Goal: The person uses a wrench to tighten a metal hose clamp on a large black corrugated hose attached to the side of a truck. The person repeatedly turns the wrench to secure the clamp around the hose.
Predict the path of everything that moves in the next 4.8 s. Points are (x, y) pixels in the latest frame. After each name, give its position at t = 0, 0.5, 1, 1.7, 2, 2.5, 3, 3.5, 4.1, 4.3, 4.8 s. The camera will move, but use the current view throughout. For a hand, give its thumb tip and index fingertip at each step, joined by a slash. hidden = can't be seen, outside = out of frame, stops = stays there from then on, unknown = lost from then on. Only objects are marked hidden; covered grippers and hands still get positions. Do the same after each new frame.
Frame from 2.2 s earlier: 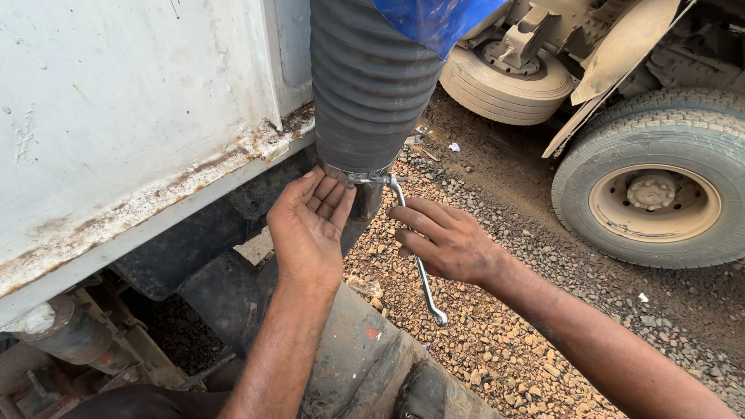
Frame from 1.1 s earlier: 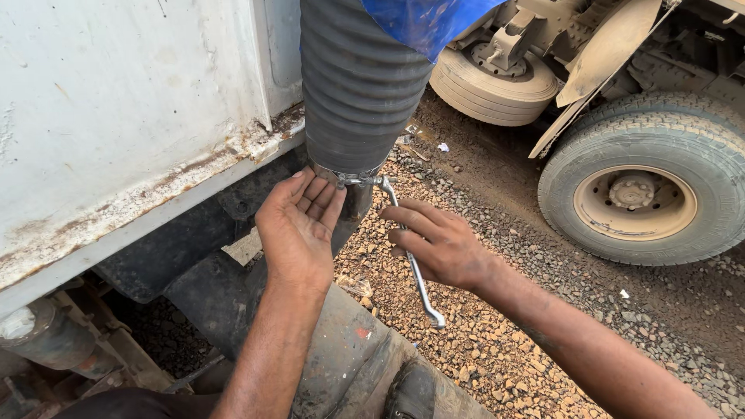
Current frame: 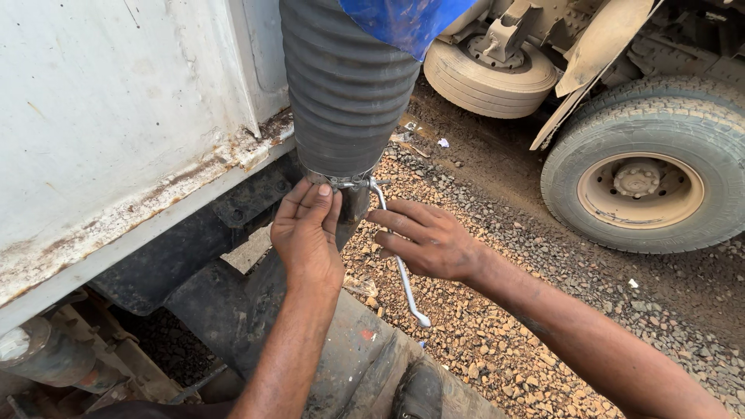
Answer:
silver offset ring wrench: (397, 253) (421, 119) (441, 217) (363, 256) (368, 223) (380, 245) (388, 225) (374, 208) (405, 260) (403, 261) (385, 210)
left hand: (324, 191)/(316, 181) (326, 189)/(331, 193) (329, 193)/(332, 193) (301, 181)/(310, 185) (303, 183)/(307, 186) (317, 195)/(321, 195) (323, 191)/(325, 195) stops
right hand: (379, 248)/(382, 236) (397, 134)/(397, 157) (411, 205)/(402, 194) (367, 232)/(364, 220) (375, 198)/(362, 201) (379, 195)/(369, 208) (387, 190)/(375, 208) (378, 189)/(360, 198) (389, 198)/(376, 202) (394, 198)/(387, 200) (385, 190)/(370, 203)

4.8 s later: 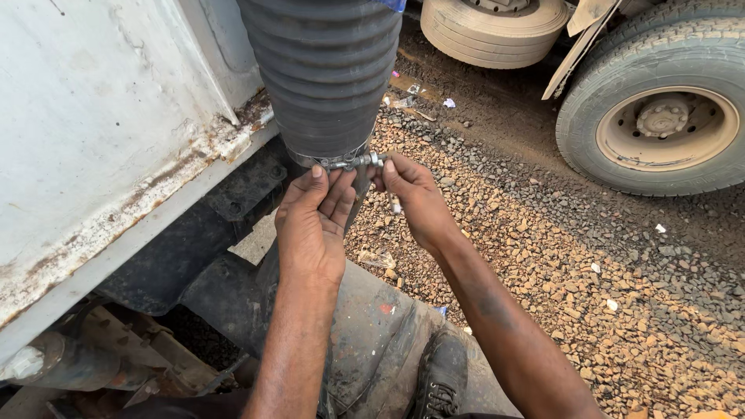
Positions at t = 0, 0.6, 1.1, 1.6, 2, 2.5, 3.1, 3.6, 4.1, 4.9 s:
silver offset ring wrench: (385, 184) (380, 180) (411, 231) (385, 197) (374, 185) (409, 236) (379, 173) (392, 228) (389, 211) (383, 210)
right hand: (383, 162)/(369, 178) (379, 162)/(366, 168) (388, 169)/(381, 175) (385, 162)/(377, 183) (376, 160)/(364, 178) (392, 171)/(384, 179) (376, 165)/(368, 175) (378, 167)/(367, 181) stops

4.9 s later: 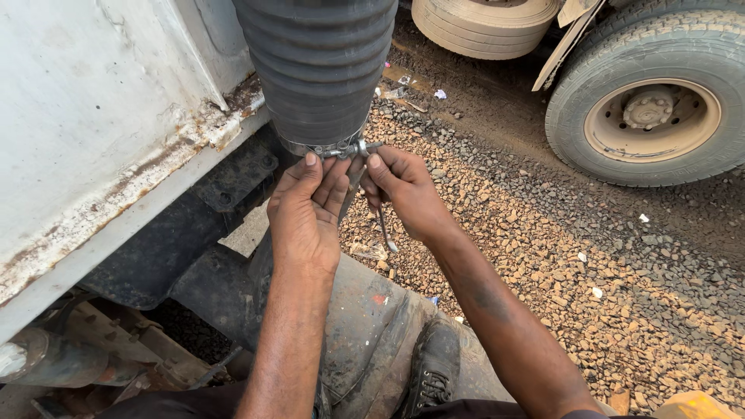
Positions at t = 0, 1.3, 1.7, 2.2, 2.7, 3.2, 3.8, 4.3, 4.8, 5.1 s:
silver offset ring wrench: (377, 199) (404, 221) (390, 199) (364, 172) (404, 216) (368, 163) (400, 213) (367, 161) (364, 160) (401, 224)
right hand: (370, 156)/(361, 174) (381, 156)/(373, 168) (379, 153)/(368, 172) (363, 153)/(354, 165) (388, 151)/(381, 168) (369, 152)/(357, 163) (389, 149)/(374, 169) (369, 152)/(359, 163) (366, 153)/(357, 169) (382, 156)/(366, 170)

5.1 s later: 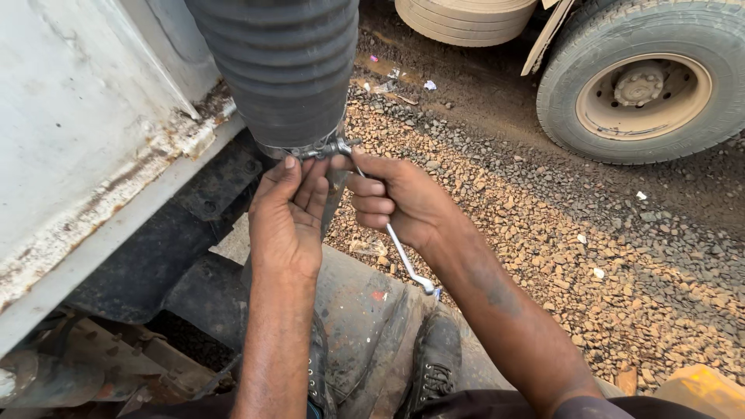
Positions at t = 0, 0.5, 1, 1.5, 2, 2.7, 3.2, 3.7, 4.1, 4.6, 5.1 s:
silver offset ring wrench: (385, 220) (350, 159) (384, 219) (357, 169) (355, 184) (356, 164) (371, 211) (368, 196) (348, 171) (385, 217) (351, 173)
right hand: (362, 152)/(347, 168) (353, 151)/(344, 163) (358, 154)/(349, 173) (356, 151)/(345, 167) (346, 149)/(342, 172) (355, 150)/(342, 163) (353, 149)/(345, 171) (357, 151)/(346, 169) (344, 150)/(336, 165) (364, 152)/(354, 171) (346, 154)/(339, 164)

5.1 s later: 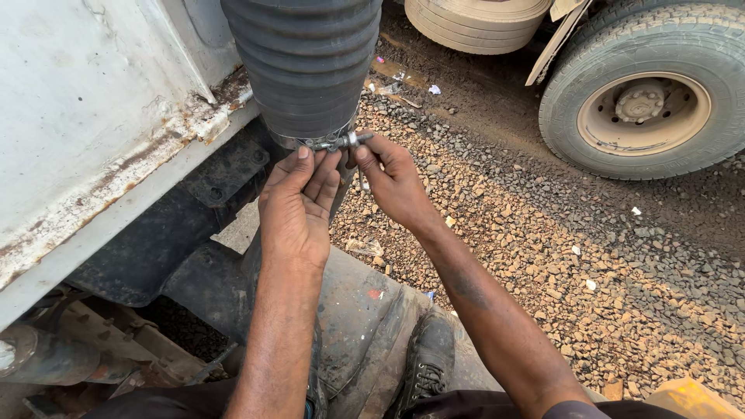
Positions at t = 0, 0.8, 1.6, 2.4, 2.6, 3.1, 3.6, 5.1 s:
silver offset ring wrench: (359, 169) (394, 214) (357, 163) (366, 177) (356, 156) (356, 155) (385, 207) (363, 162)

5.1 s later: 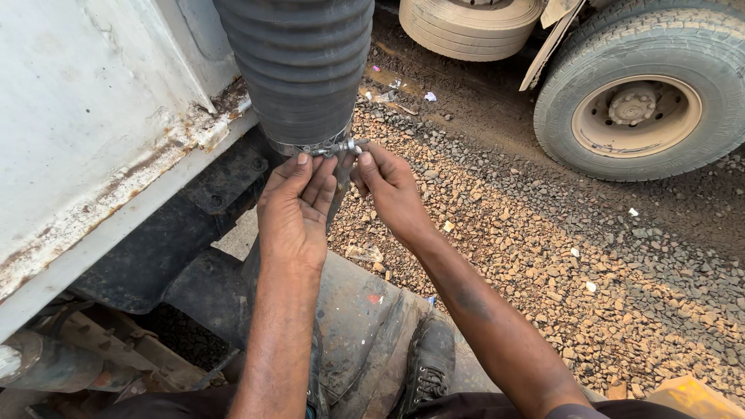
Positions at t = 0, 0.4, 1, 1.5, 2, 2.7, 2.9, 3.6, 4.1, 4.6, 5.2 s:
silver offset ring wrench: (360, 168) (362, 184) (381, 201) (374, 191) (361, 190) (392, 216) (388, 207) (352, 170) (388, 220) (361, 179) (389, 220)
left hand: (304, 157)/(304, 157) (314, 158)/(311, 157) (323, 151)/(323, 148) (311, 156)/(309, 157) stops
right hand: (361, 153)/(347, 167) (362, 152)/(357, 171) (368, 145)/(367, 157) (364, 150)/(354, 163) (357, 155)/(350, 172) (375, 153)/(361, 166) (370, 152)/(359, 172) (352, 156)/(343, 167) (370, 155)/(358, 170) (357, 154)/(350, 172) (371, 156)/(362, 170)

